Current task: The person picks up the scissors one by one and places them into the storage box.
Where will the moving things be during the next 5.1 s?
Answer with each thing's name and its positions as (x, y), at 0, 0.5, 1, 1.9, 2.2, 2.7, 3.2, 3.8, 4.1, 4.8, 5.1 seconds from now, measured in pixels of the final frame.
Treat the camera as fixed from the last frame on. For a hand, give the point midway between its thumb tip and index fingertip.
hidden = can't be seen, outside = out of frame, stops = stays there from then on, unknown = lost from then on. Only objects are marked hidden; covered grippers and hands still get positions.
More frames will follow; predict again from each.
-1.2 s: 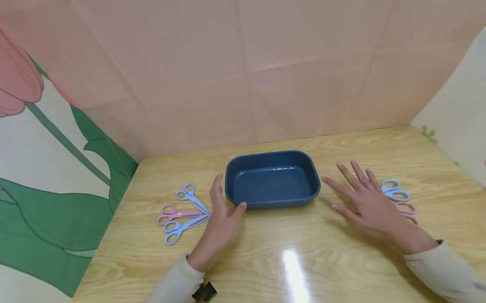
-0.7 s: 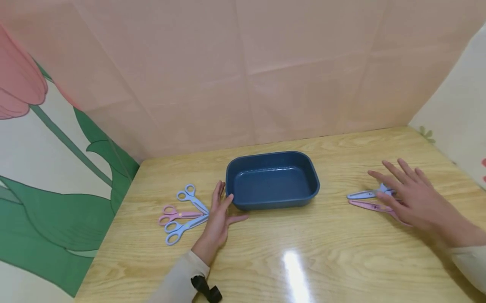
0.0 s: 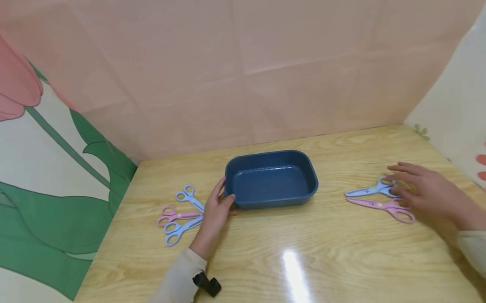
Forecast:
light blue scissors: (378, 189) (378, 189) (377, 189) (375, 180) (372, 178) (370, 179) (370, 179) (368, 177) (365, 175) (363, 171) (360, 170)
right hand: (397, 186) (396, 188) (395, 189) (398, 178) (394, 177) (391, 179) (392, 183) (394, 181) (390, 178) (388, 175) (385, 174)

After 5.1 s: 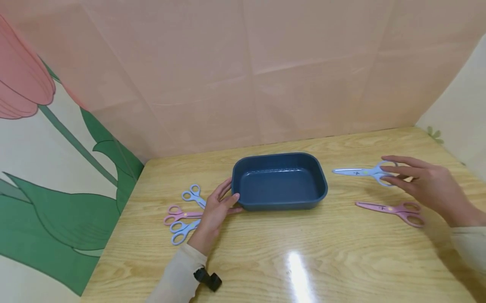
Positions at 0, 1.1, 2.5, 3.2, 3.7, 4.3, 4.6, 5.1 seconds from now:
light blue scissors: (371, 173) (352, 174) (341, 176) (335, 176) (323, 173) (320, 178) (316, 178) (316, 180)
right hand: (396, 178) (376, 178) (363, 179) (355, 177) (343, 175) (339, 178) stops

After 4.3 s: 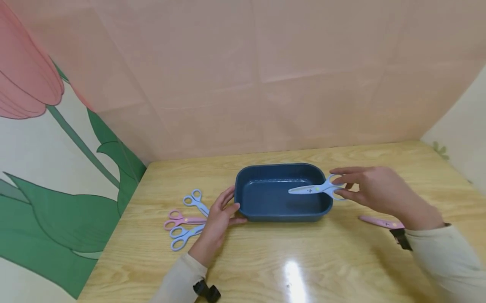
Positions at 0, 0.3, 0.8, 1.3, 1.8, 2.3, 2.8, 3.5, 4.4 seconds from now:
light blue scissors: (323, 189) (319, 189) (319, 191) (314, 192) (314, 191) (315, 195) (313, 199) (310, 200) (298, 200)
right hand: (343, 190) (340, 191) (341, 193) (335, 194) (334, 194) (335, 197) (332, 200) (328, 201) (327, 197)

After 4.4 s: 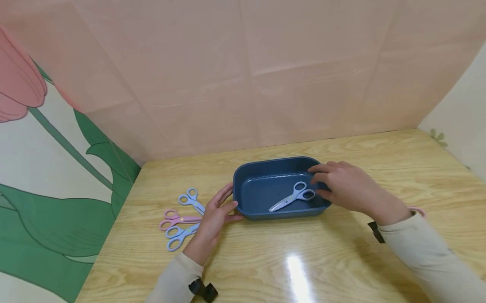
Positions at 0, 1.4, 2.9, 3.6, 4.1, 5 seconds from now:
pink scissors: (418, 212) (418, 212) (395, 215) (375, 204) (360, 198) (355, 195)
right hand: (325, 190) (370, 203) (408, 212) (394, 208) (378, 201) (373, 197)

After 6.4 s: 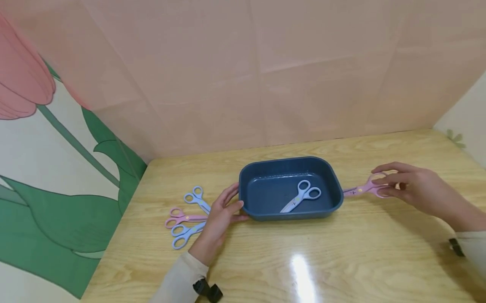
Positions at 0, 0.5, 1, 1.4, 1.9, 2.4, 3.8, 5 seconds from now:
pink scissors: (365, 188) (365, 188) (365, 189) (366, 190) (366, 190) (365, 189) (364, 192) (374, 180)
right hand: (385, 193) (386, 190) (386, 191) (387, 191) (383, 190) (384, 191) (384, 195) (395, 181)

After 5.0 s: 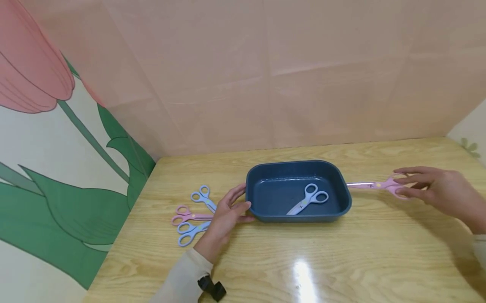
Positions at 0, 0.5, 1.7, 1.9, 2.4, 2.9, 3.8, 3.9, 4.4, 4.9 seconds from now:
pink scissors: (384, 185) (382, 178) (359, 178) (355, 177) (348, 178) (341, 176) (330, 180) (328, 181) (321, 187) (320, 190)
right hand: (406, 187) (406, 180) (381, 181) (378, 182) (369, 182) (361, 179) (351, 183) (350, 183) (342, 191) (340, 192)

